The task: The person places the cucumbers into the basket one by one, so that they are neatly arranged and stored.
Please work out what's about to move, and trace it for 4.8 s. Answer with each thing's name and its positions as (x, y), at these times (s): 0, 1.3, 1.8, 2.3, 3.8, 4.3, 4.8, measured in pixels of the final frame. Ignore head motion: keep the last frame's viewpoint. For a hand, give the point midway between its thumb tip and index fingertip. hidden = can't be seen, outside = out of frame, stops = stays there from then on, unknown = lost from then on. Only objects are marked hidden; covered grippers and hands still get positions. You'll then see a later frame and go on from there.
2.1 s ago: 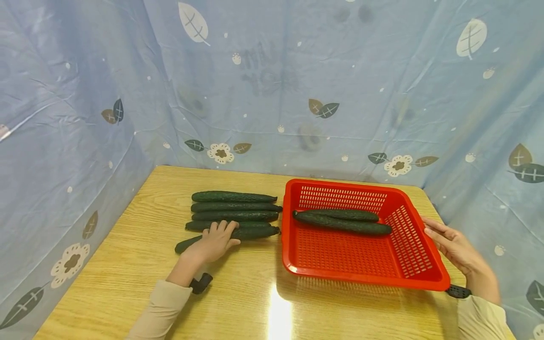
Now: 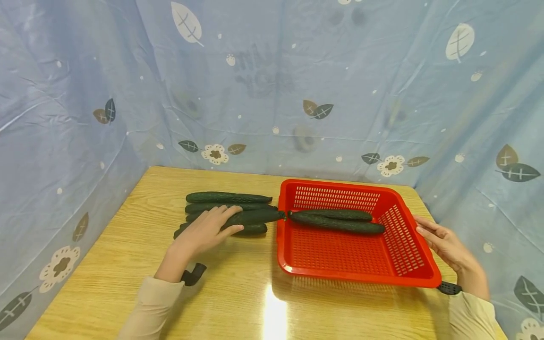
long dark green cucumber: (230, 220) (275, 208) (297, 210) (316, 210) (347, 229) (343, 230) (342, 231)
left hand: (243, 219) (295, 209) (316, 211) (335, 212) (367, 231) (358, 233) (355, 239)

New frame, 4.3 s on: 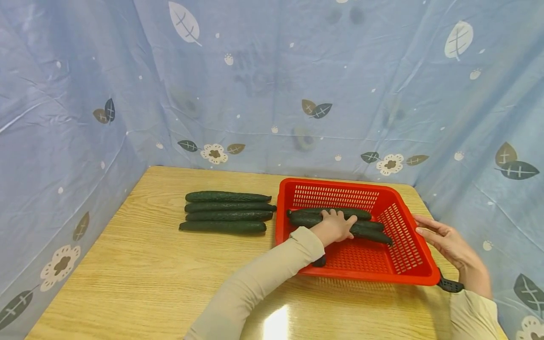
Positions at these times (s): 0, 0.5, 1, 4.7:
left hand: (356, 232) (353, 238) (349, 239) (231, 220)

